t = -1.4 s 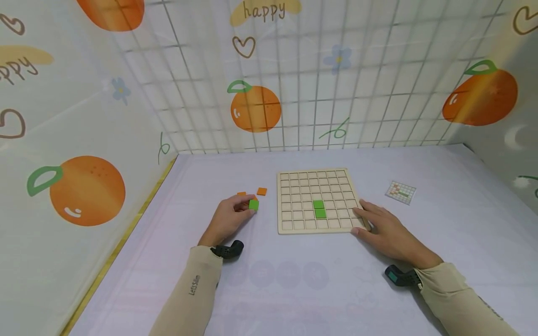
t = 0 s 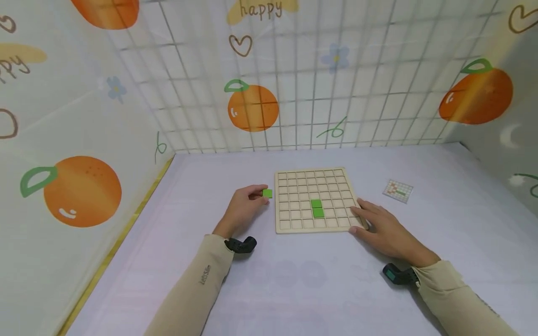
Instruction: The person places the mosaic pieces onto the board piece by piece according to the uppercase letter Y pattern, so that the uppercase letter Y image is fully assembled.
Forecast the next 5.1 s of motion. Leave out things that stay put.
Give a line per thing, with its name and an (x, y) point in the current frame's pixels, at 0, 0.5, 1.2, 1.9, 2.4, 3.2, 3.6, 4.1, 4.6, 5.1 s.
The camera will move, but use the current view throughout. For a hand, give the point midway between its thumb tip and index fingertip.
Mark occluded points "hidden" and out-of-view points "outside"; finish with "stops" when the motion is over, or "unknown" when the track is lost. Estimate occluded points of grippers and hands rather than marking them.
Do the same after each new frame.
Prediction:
green square mosaic tile: (267, 193) (283, 189) (300, 189) (310, 192) (313, 193) stops
left hand: (265, 192) (282, 188) (298, 189) (308, 190) (311, 190) stops

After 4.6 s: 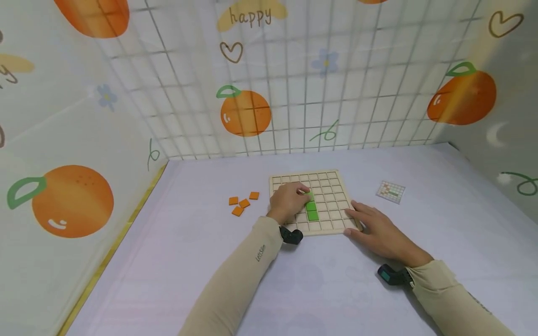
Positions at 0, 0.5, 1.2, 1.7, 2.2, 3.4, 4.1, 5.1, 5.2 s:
left hand: (309, 194) (308, 193) (306, 196) (300, 191) (280, 192) (232, 194) (235, 205) (238, 209) (238, 209)

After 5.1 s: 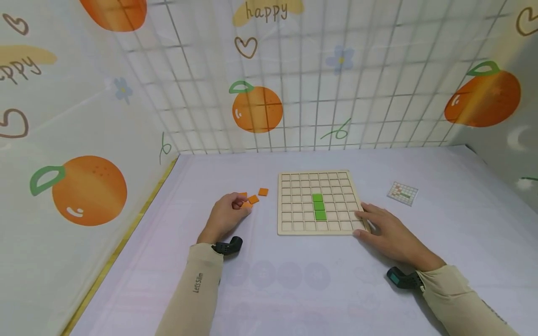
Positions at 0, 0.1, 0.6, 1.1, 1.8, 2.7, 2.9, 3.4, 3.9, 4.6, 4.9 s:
orange square mosaic tile: (246, 205) (246, 205) (247, 204) (243, 196) (243, 195) (273, 183) (278, 182) (295, 181) (311, 184) (318, 185) (317, 182)
left hand: (247, 205) (247, 205) (248, 204) (239, 195) (243, 191) (271, 182) (278, 181) (294, 181) (310, 184) (315, 184) (314, 180)

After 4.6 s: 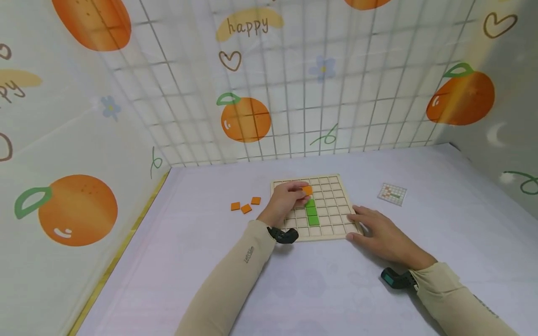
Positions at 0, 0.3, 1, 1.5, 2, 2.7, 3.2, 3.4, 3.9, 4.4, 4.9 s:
orange square mosaic tile: (308, 190) (307, 187) (316, 188) (317, 191) (318, 192) stops

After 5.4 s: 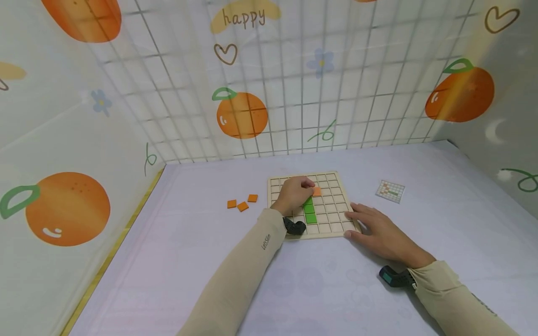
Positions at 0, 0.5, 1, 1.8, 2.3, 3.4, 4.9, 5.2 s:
left hand: (313, 188) (312, 187) (311, 186) (281, 181) (253, 188) (229, 198) stops

